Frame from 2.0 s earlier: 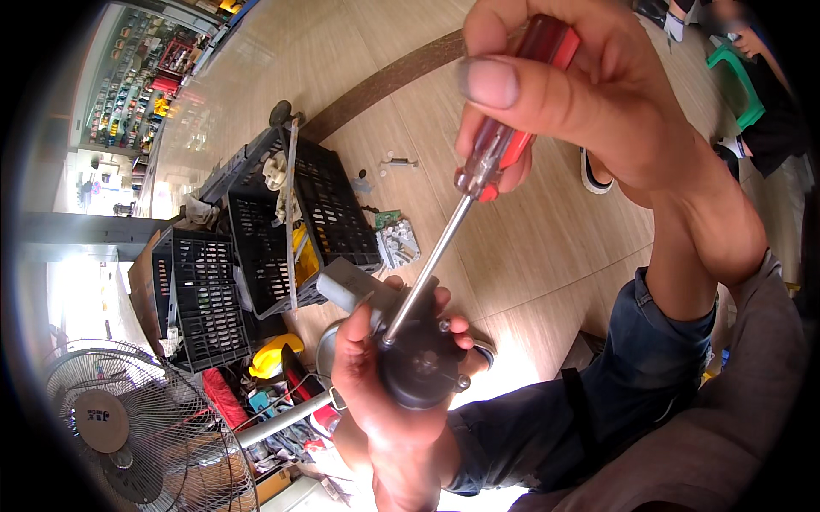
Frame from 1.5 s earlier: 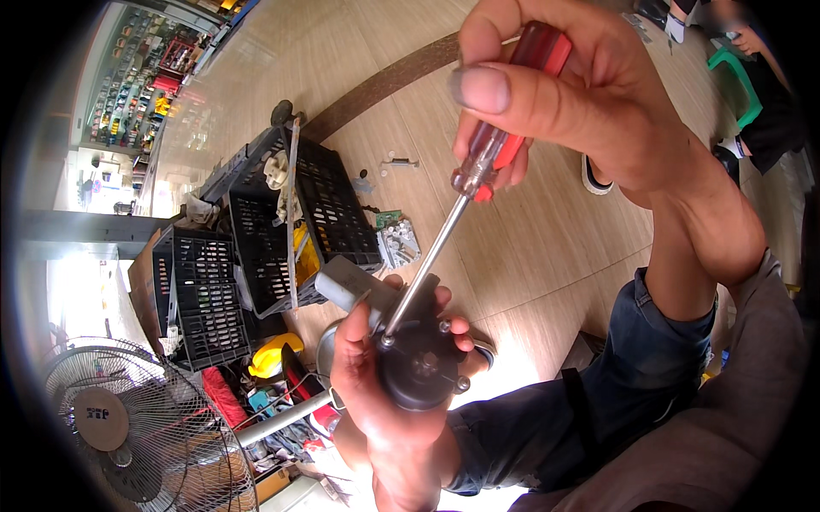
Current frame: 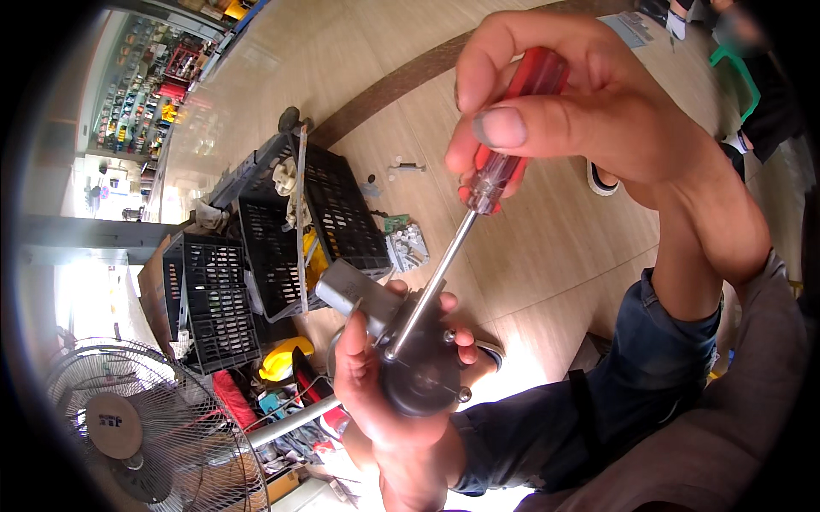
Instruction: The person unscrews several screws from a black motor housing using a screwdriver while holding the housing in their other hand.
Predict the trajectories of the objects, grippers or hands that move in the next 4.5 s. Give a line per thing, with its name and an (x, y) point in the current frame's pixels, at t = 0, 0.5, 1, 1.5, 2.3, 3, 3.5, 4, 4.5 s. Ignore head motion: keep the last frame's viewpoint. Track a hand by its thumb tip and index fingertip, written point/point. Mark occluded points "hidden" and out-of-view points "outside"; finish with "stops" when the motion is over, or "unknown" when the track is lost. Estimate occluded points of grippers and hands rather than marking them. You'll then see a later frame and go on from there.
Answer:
red-handled screwdriver: (482, 201) (471, 200) (473, 195) (480, 201) (492, 219) (484, 230) (492, 221) (481, 212) (483, 209)
left hand: (346, 317)/(397, 281) (341, 318)/(395, 283) (339, 319)/(397, 281) (344, 316)/(397, 281) (343, 315)/(396, 284) (329, 320)/(388, 292) (340, 314)/(399, 287) (341, 313)/(402, 286) (346, 311)/(402, 283)
right hand: (517, 130)/(473, 114) (462, 109)/(458, 108) (469, 96)/(463, 101) (503, 142)/(463, 109) (514, 157)/(450, 118) (504, 136)/(493, 129) (500, 132)/(497, 130) (506, 140)/(507, 143) (495, 96)/(465, 106)

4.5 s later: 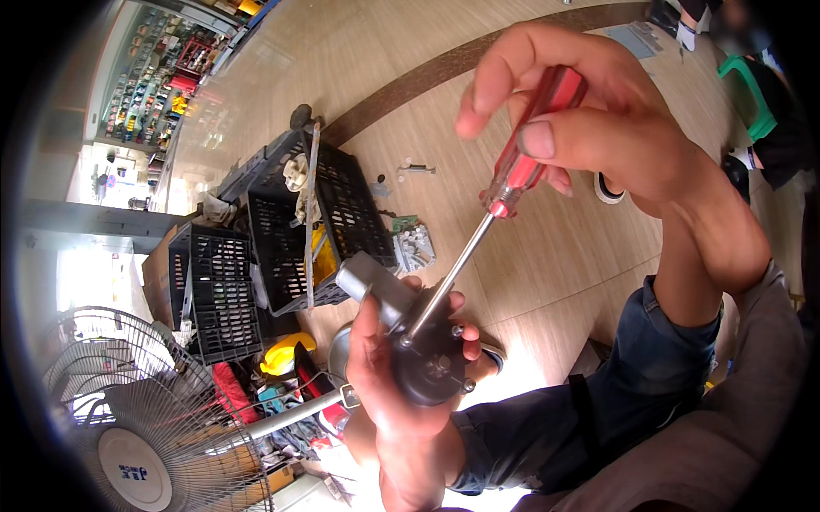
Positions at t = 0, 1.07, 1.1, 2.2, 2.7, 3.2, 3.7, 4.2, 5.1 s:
right hand: (513, 101)/(484, 109) (544, 144)/(476, 93) (537, 135)/(480, 99) (528, 122)/(501, 120) (522, 134)/(477, 115) (525, 122)/(477, 100) (514, 139)/(466, 93) (515, 149)/(463, 96) (516, 149)/(458, 84)

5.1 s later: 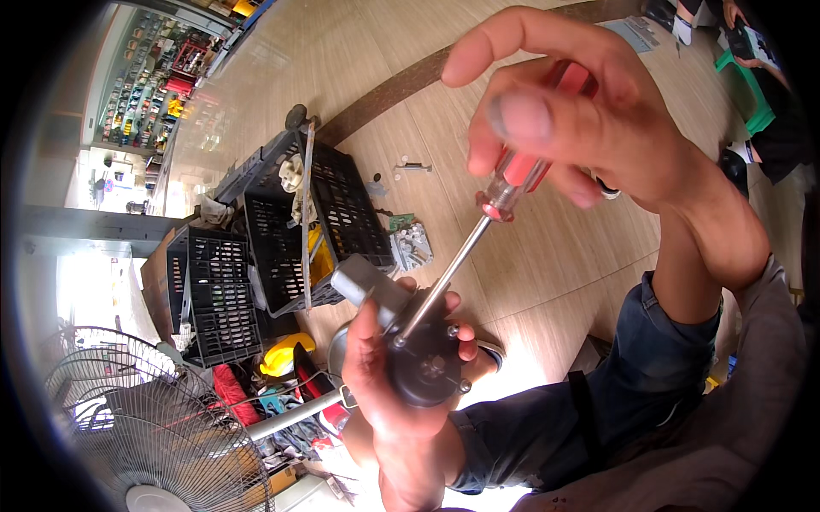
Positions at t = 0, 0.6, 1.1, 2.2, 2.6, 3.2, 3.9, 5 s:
red-handled screwdriver: (496, 204) (489, 222) (466, 261) (542, 141) (542, 181) (571, 179) (582, 196) (592, 248)
black motor housing with grey motor: (414, 339) (406, 345) (363, 334) (399, 285) (390, 309) (402, 302) (404, 300) (391, 309)
left hand: (355, 305)/(419, 278) (359, 313)/(405, 289) (318, 305)/(345, 280) (357, 258)/(398, 227) (346, 283)/(380, 246) (355, 273)/(393, 238) (364, 271)/(396, 233) (360, 285)/(377, 247)
right hand: (510, 147)/(450, 82) (517, 161)/(467, 91) outside (513, 21)/(491, 31) (548, 41)/(508, 37) (585, 37)/(531, 30) (572, 64)/(552, 81) (632, 196)/(577, 161)

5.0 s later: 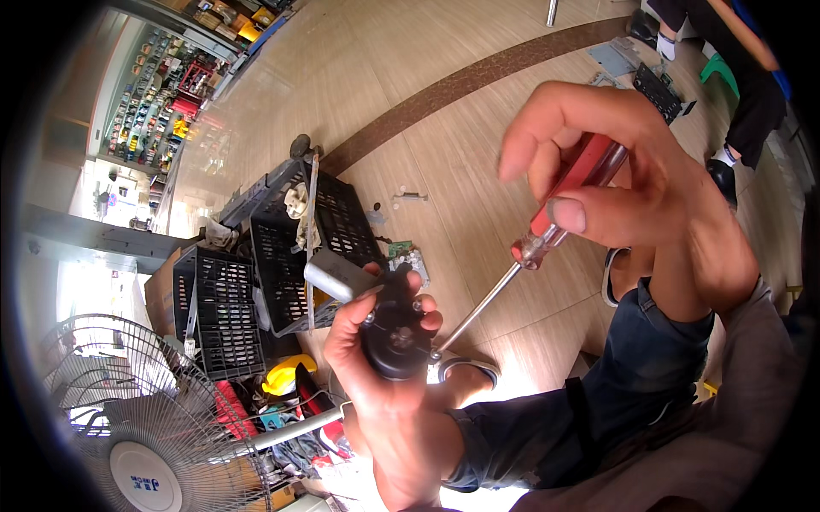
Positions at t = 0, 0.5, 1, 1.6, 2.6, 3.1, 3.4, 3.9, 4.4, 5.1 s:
red-handled screwdriver: (529, 251) (522, 234) (531, 229) (530, 229) (531, 233) (524, 228) (533, 227) (546, 224) (545, 197) hidden
black motor housing with grey motor: (386, 317) (386, 316) (392, 309) (392, 311) (389, 313) (387, 313) (390, 313) (393, 310) (404, 307) (429, 300)
left hand: (359, 296)/(375, 265) (360, 292)/(381, 264) (365, 286)/(384, 255) (364, 286)/(385, 255) (360, 290)/(381, 258) (358, 289)/(378, 257) (359, 288)/(379, 255) (362, 285)/(381, 253) (381, 286)/(396, 257) (417, 280)/(426, 257)
right hand: (549, 208)/(521, 187) (527, 196)/(529, 167) (533, 164)/(507, 140) (547, 162)/(503, 122) (559, 182)/(504, 112) (534, 138)/(496, 114) (552, 154)/(502, 104) (561, 169)/(504, 85) (544, 113)/(532, 101) (478, 341)/(479, 307)

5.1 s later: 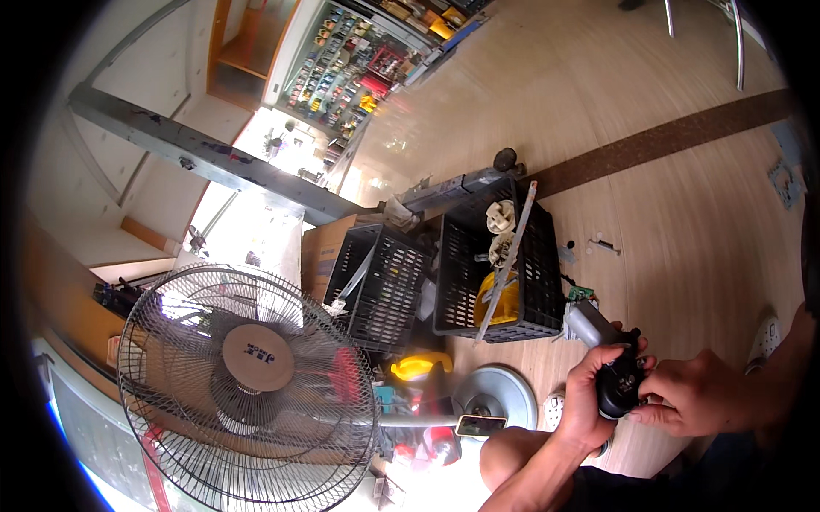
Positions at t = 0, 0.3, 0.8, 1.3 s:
black motor housing with grey motor: (615, 369) (616, 377) (588, 390) (599, 351)
left hand: (613, 348)/(623, 327) (617, 356)/(624, 336) (595, 376)/(599, 352) (597, 368)/(583, 335)
right hand: (636, 419)/(651, 390) (635, 420)/(651, 398) (613, 434)/(625, 419) (609, 403)/(625, 392)

